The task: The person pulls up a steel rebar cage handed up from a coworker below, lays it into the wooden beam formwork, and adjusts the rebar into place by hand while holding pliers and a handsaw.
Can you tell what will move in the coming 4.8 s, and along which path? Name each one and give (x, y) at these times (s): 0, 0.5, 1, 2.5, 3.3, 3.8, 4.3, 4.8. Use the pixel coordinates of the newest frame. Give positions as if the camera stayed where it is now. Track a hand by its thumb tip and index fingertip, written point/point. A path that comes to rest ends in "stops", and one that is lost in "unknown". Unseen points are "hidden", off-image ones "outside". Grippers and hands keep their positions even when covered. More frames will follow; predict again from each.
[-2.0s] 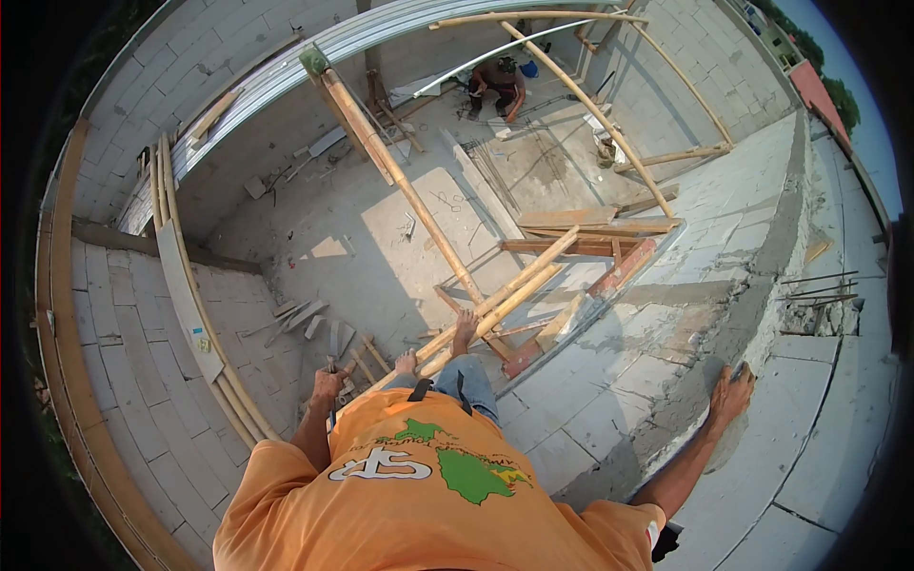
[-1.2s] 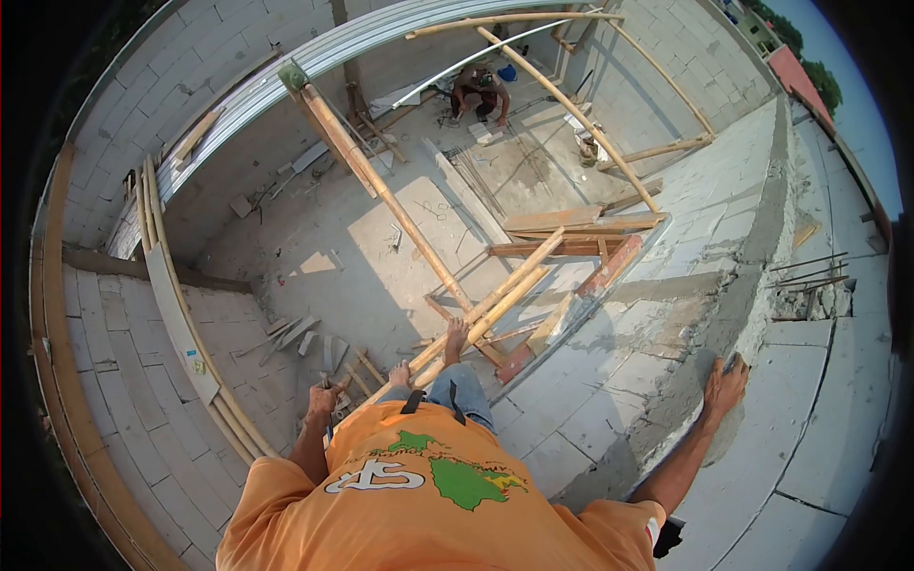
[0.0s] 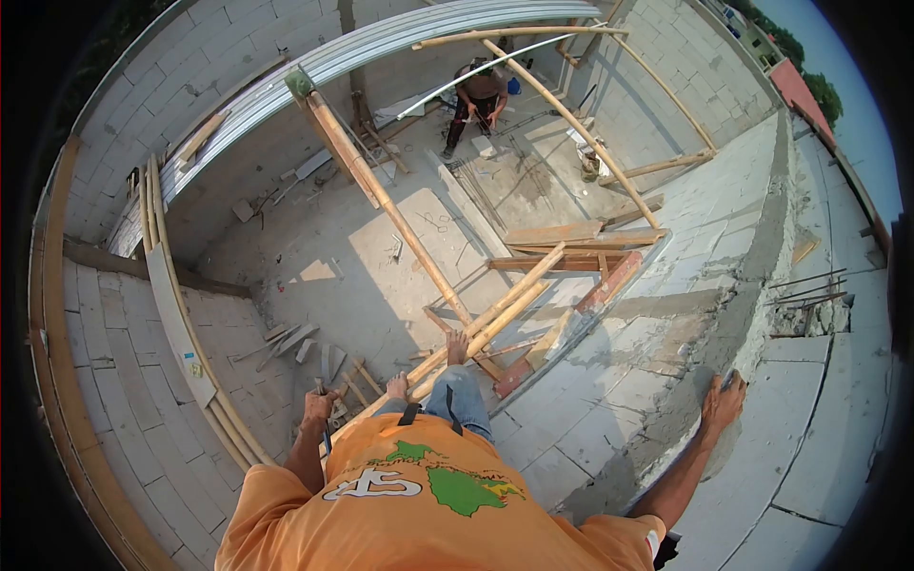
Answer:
blue-handled pliers: (321, 407) (333, 409) (325, 428) (336, 410) (334, 416) (339, 407) (333, 424) (328, 460)
narrow steel rebar cage: hidden hidden hidden (503, 193) (523, 204) (553, 231) (554, 264) (537, 291)
left hand: (336, 390)/(337, 395) (344, 382)/(343, 389) (334, 403)/(333, 410) (348, 386)/(344, 392) (345, 401)/(343, 408) (351, 382)/(349, 388) (346, 399)/(343, 406) (334, 431)/(335, 443)
right hand: (720, 375)/(737, 369) (670, 253)/(683, 238) (523, 241)/(528, 238) (532, 220)/(528, 232) (508, 224)/(505, 217) (529, 278)/(529, 269) (541, 309)/(540, 294) (538, 330)/(534, 315)

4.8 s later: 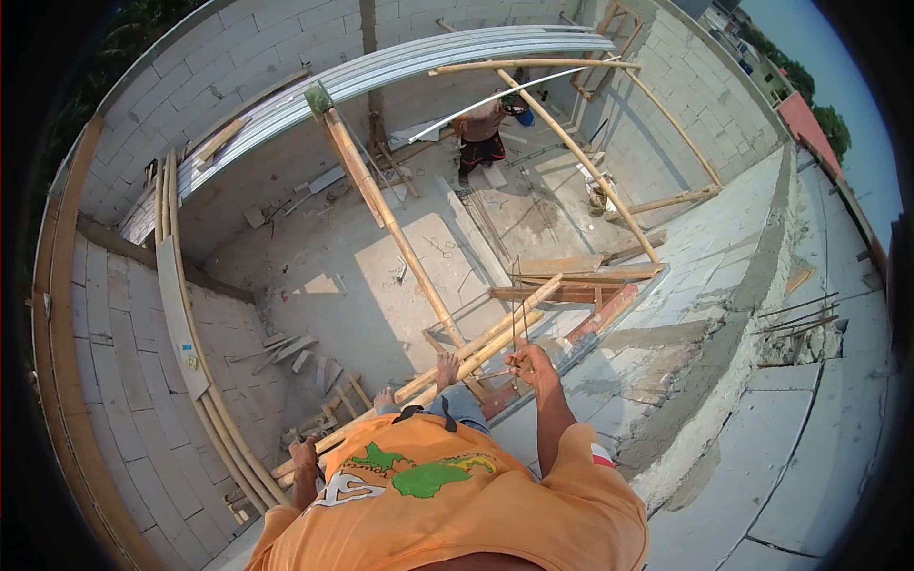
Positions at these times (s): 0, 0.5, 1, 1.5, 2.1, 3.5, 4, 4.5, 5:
blue-handled pliers: (304, 455) (311, 457) (311, 448) (314, 447) (315, 442) (315, 435) stops
left hand: (314, 429)/(313, 441) (322, 434)/(318, 442) (318, 421)/(316, 432) (322, 422)/(320, 431) (322, 416)/(321, 427) (323, 408)/(321, 419) stops
right hand: (517, 351)/(517, 337) (520, 364)/(519, 348) (519, 366)/(519, 350) (516, 365)/(515, 350) (513, 367)/(513, 352) stops

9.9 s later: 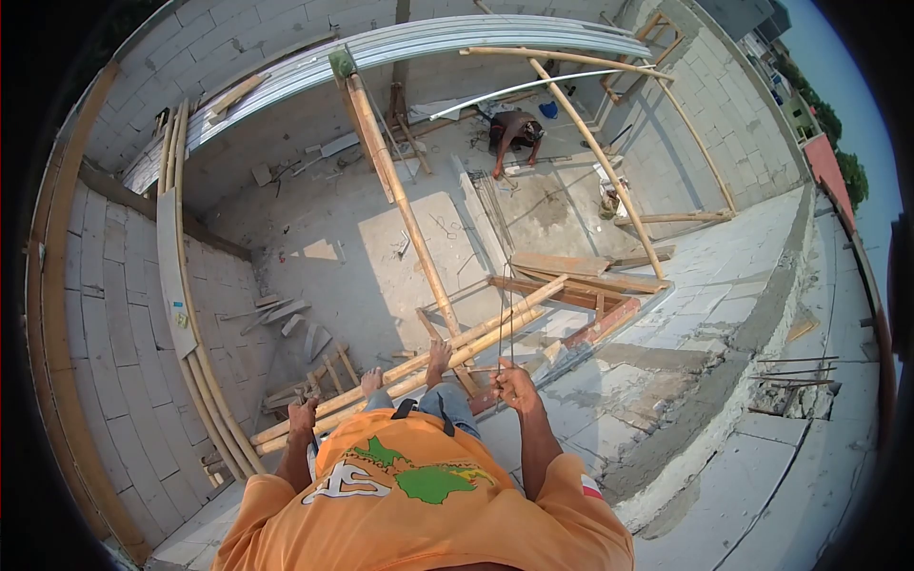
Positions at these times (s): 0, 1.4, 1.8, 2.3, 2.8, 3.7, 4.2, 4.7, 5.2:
blue-handled pliers: (306, 421) (306, 420) (306, 420) (306, 418) (305, 420) (305, 418) (305, 418) (306, 416) (302, 345)
narrow steel rebar cage: (507, 320) (506, 317) (506, 318) (509, 318) (509, 317) (506, 319) (507, 318) (508, 318) (505, 302)
left hand: (316, 393)/(312, 405) (316, 395)/(313, 404) (316, 394)/(312, 405) (317, 393)/(314, 402) (316, 394)/(312, 403) (316, 395)/(314, 403) (316, 395)/(313, 403) (318, 392)/(315, 402) (315, 314)/(308, 330)

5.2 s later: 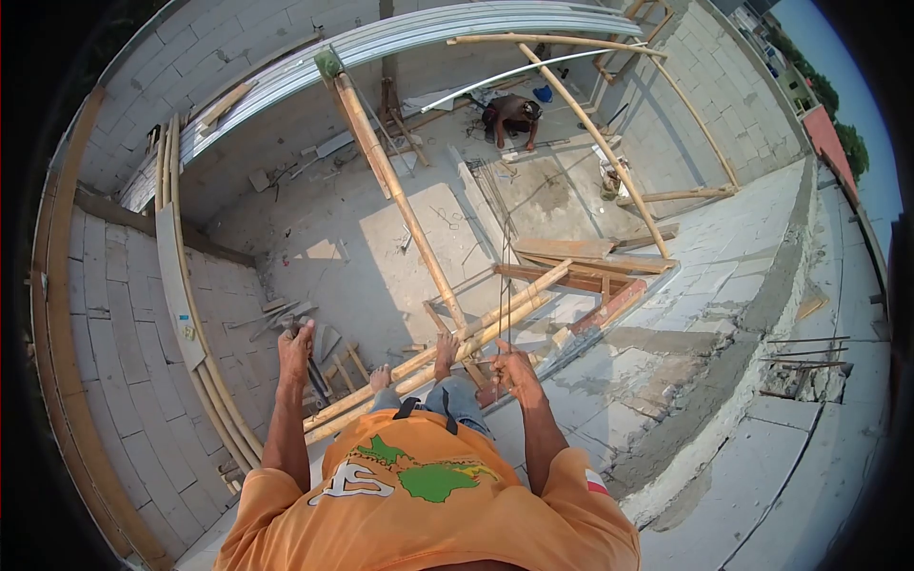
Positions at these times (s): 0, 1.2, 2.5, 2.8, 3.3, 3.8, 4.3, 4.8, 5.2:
blue-handled pliers: (300, 351) (346, 309) (187, 384) (177, 444) (195, 513) (196, 539) (204, 533) (230, 565) (239, 566)
narrow steel rebar cage: (504, 293) (295, 256) (176, 385) (166, 438) (181, 518) (187, 542) (180, 544) (205, 563) (214, 565)
narrow steel rebar cage: hidden hidden (510, 185) (510, 185) (529, 186) (560, 183) (548, 196) (473, 278) (358, 240)
left hand: (311, 320)/(305, 335) (298, 264)/(320, 278) (159, 357)/(160, 363) (149, 421)/(153, 424) (157, 503)/(159, 499) (159, 526)/(159, 520) (173, 524)/(173, 523) (208, 555)/(209, 558) (222, 558)/(222, 556)
right hand: (498, 358)/(498, 340) (424, 385)/(403, 353) (526, 266)/(527, 265) (522, 229)/(518, 235) (523, 207)/(520, 220) (565, 207)/(563, 208) (585, 168)/(583, 170) (533, 163)/(531, 167) (360, 128)/(367, 125)

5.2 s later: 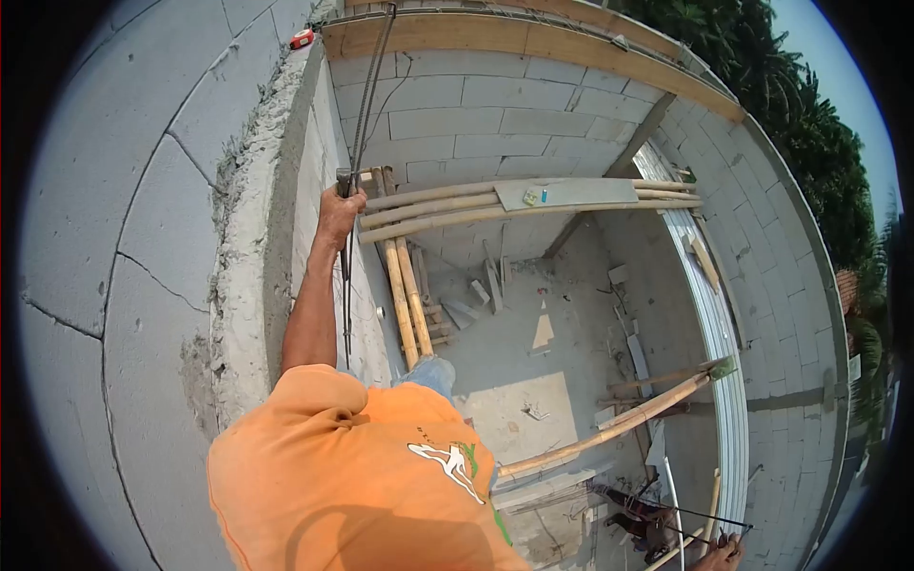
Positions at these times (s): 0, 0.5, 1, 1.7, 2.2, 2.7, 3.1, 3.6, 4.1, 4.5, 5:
blue-handled pliers: (346, 214) (334, 192) (326, 177) (327, 172) (336, 160) (355, 101) (358, 68) (363, 41) (376, 4) outside outside
narrow steel rebar cage: (356, 171) (341, 146) (333, 136) (336, 138) (342, 131) (359, 82) (364, 52) (369, 30) outside outside outside
narrow steel rebar cage: (664, 514) (676, 384) (586, 296) (572, 323) (565, 309) (575, 207) (576, 170) (557, 151) (551, 62) (552, 46) (536, 38)
left hand: (363, 195)/(365, 194) (344, 172)/(344, 174) (337, 162)/(338, 163) (340, 159)/(340, 160) (346, 147)/(346, 148) (364, 93)/(364, 95) (368, 60)/(366, 62) (377, 32)/(372, 34) outside outside outside
right hand: (730, 534)/(727, 530) (783, 413)/(779, 404) (713, 304)/(707, 306) (657, 324)/(650, 331) (653, 294)/(647, 301) (682, 176)/(682, 192) (671, 137)/(670, 148) (629, 96)/(630, 105) (589, 30)/(590, 37) (590, 9)/(590, 14) (582, 5)/(581, 10)

